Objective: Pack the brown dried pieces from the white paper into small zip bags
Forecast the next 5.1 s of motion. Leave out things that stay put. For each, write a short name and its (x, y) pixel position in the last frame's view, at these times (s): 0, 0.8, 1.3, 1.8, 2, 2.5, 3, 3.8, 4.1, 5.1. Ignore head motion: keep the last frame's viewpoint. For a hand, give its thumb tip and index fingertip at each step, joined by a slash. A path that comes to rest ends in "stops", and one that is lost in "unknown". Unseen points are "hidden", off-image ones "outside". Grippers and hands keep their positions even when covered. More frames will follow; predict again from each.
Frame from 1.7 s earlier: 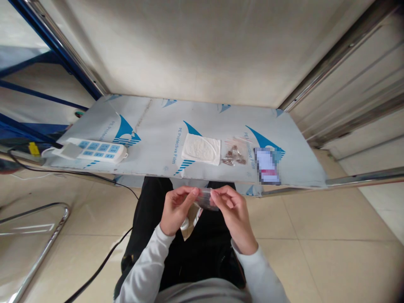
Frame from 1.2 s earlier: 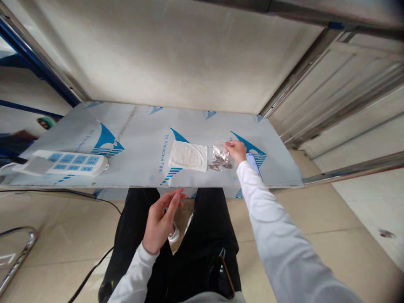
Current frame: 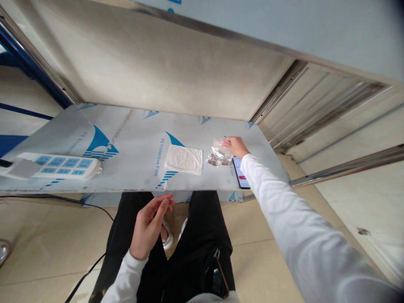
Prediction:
bunch of filled zip bags: (220, 153) (142, 151) (147, 152) stops
small clear zip bag: hidden (203, 154) (208, 156) (194, 143) (152, 142) (139, 156) (166, 194) (185, 188) (185, 196) (184, 201)
left hand: (169, 201)/(171, 197) (131, 218)/(139, 212) (152, 212)/(155, 208) (154, 214)/(159, 210) (149, 215)/(154, 210) (130, 204)/(134, 199) (175, 178)/(174, 180) (181, 186)/(183, 184) (188, 192)/(186, 193) (191, 189)/(185, 195)
right hand: (223, 144)/(223, 144) (143, 143)/(150, 139) (212, 153)/(214, 151) (200, 140)/(204, 139) (164, 141)/(169, 138) (151, 161)/(160, 152) (175, 181)/(172, 178) (184, 189)/(180, 180) (188, 199)/(182, 186) (189, 194)/(184, 200)

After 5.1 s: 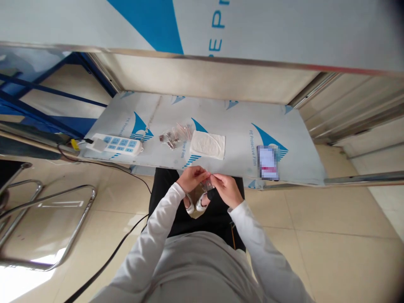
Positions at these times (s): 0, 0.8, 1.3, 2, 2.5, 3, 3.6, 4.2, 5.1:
small clear zip bag: (207, 183) (214, 157) (210, 147) (209, 142) (215, 140) (240, 148) stops
small clear zip bag: hidden hidden hidden hidden hidden hidden (169, 141) (199, 163) (200, 171)
left hand: (213, 173)/(207, 177) (209, 162)/(205, 165) (201, 146)/(201, 150) (204, 135)/(205, 135) (205, 137)/(204, 133) (174, 142)/(173, 143) (174, 139)/(171, 136) (201, 166)/(200, 155) (203, 173)/(203, 175)
right hand: (210, 177)/(206, 181) (219, 160)/(214, 159) (215, 150)/(213, 145) (214, 144)/(213, 146) (220, 139)/(220, 138) (239, 153)/(249, 148) (212, 176)/(211, 172) (202, 159)/(200, 159) (204, 177)/(201, 176)

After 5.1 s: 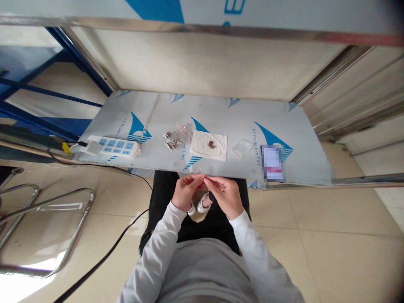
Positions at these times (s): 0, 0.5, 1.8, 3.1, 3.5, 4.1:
small clear zip bag: (241, 148) (241, 148) (241, 148) (214, 146) (188, 148) (150, 153)
small clear zip bag: (202, 175) (207, 178) (215, 143) (210, 146) (186, 149) (150, 153)
left hand: (205, 177)/(205, 180) (207, 176)/(206, 179) (212, 134)/(212, 135) (203, 159)/(200, 158) unknown

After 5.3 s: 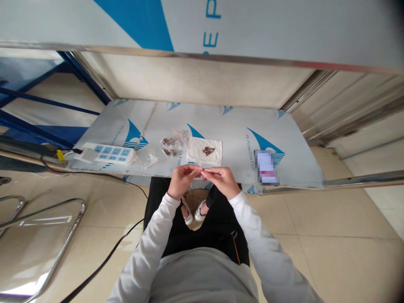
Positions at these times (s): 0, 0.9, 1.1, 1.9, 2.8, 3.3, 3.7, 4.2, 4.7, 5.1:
small clear zip bag: (201, 173) (201, 168) (200, 160) (206, 151) (207, 151) (208, 151) (205, 152) (200, 152) (144, 158) (150, 157)
left hand: (203, 169)/(201, 170) (200, 170)/(199, 173) (193, 163)/(188, 161) (201, 146)/(203, 146) (205, 143)/(206, 145) (205, 143)/(206, 144) (203, 145)/(198, 139) (193, 142)/(192, 145) (153, 154)/(136, 149) (178, 154)/(177, 151)
right hand: (202, 173)/(199, 173) (207, 167)/(199, 167) (205, 164)/(204, 157) (209, 149)/(210, 150) stops

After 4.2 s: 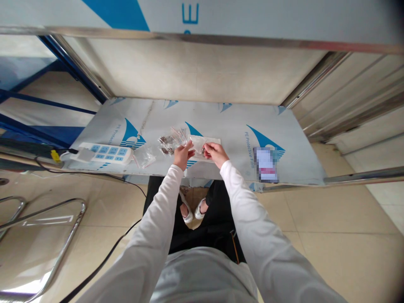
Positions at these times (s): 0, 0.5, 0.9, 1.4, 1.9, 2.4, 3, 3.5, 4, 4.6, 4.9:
small clear zip bag: (197, 151) (139, 157) (145, 157) stops
small clear zip bag: hidden hidden (168, 149) (187, 153) (196, 166) (205, 170) (203, 171) (207, 173) (204, 173) (206, 145) (204, 146)
left hand: (191, 140)/(190, 144) (150, 153)/(133, 148) (176, 153)/(175, 150) (192, 160)/(191, 153) (199, 158)/(198, 160) (206, 164)/(204, 166) (204, 165)/(203, 166) (201, 172)/(201, 175) (198, 167)/(193, 171) (193, 172)/(191, 178) (192, 168)/(191, 171)
right hand: (202, 143)/(203, 148) (223, 151)/(223, 152) (221, 159)/(219, 159) (198, 149)/(197, 151) (199, 169)/(197, 158) (205, 167)/(203, 169) (203, 169)/(201, 169) (211, 173)/(212, 166) (201, 178)/(200, 166) (209, 150)/(206, 146) (207, 150)/(205, 142)

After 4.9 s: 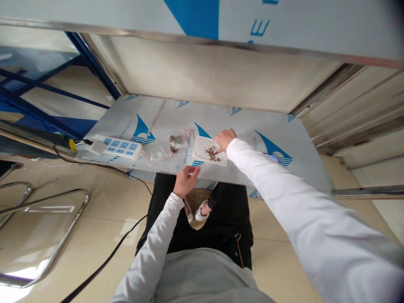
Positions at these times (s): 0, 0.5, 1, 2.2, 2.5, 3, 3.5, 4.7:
small clear zip bag: (215, 147) (158, 151) stops
small clear zip bag: hidden hidden (177, 144) (210, 160) (214, 170) (216, 177) (216, 179) (219, 178)
left hand: (201, 168)/(199, 171) (157, 151)/(153, 150) (186, 148)/(185, 148) (206, 158)/(206, 159) (214, 165)/(213, 166) (217, 173)/(215, 175) (219, 173)/(216, 176) (215, 179)/(213, 168)
right hand: (216, 152)/(214, 144) (205, 164)/(211, 142) (208, 171)/(207, 162) (207, 167)/(203, 158) (214, 172)/(211, 169) (219, 174)/(216, 181) (218, 177)/(213, 182) (212, 186)/(212, 174)

